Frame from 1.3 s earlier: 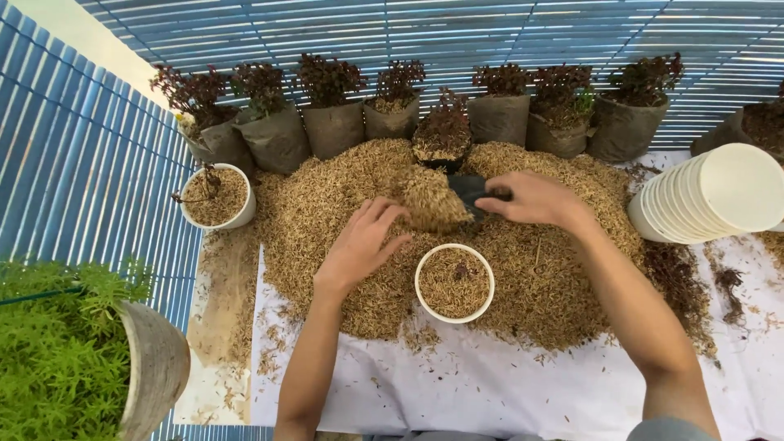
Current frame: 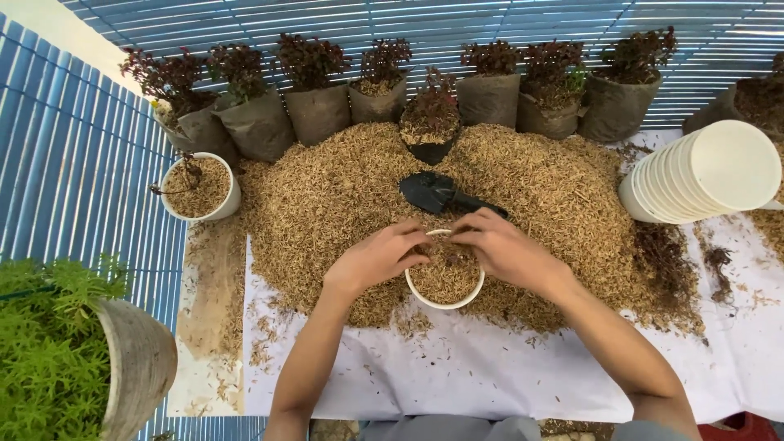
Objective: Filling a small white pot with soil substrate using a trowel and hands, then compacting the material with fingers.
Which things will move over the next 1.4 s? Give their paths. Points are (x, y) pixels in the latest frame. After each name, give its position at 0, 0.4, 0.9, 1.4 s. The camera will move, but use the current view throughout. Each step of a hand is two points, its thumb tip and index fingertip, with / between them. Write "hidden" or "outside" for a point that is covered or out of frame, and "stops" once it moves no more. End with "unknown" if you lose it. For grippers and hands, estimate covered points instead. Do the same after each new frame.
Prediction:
left hand: (429, 265)/(429, 246) (428, 286)/(433, 261) (416, 276)/(419, 259) (418, 273)/(409, 258)
right hand: (481, 249)/(453, 241) (473, 282)/(460, 272) (455, 325)/(438, 230) (456, 322)/(442, 221)

